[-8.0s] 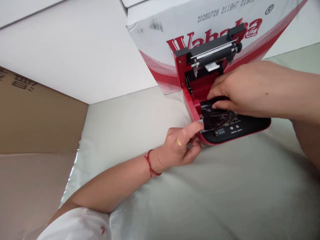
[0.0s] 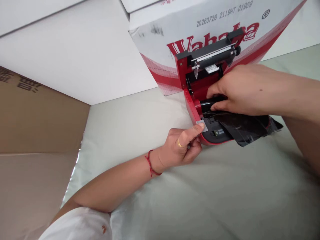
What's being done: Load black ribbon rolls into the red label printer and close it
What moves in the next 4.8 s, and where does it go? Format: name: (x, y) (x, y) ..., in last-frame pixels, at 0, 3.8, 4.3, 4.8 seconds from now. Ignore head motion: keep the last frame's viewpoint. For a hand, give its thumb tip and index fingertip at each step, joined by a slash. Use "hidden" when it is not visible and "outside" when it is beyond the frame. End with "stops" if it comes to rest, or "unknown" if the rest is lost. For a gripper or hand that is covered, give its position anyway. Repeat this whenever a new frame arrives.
black ribbon roll: (215, 107) (216, 105) (219, 105) (222, 104)

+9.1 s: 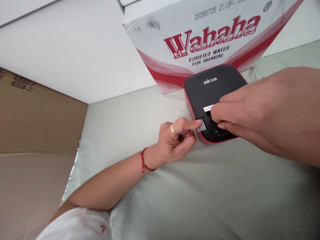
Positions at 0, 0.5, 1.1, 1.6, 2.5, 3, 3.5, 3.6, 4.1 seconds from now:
red label printer with black lid: (218, 101) (218, 101) (219, 100) (219, 97) (221, 96) stops
left hand: (194, 131)/(206, 127) (195, 131)/(205, 128) (197, 131)/(205, 129) (195, 136)/(209, 126) (194, 137)/(207, 119) stops
right hand: (226, 129)/(229, 122) (238, 129)/(231, 122) (238, 127)/(222, 120) (210, 105)/(205, 103) (220, 102)/(215, 103) (218, 105)/(218, 102) (220, 105)/(216, 104) (219, 104)/(216, 104) (220, 104)/(211, 101)

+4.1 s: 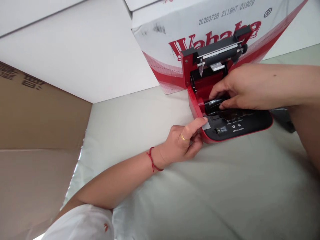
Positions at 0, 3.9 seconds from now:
right hand: (221, 105)/(213, 102) (216, 100)/(209, 100)

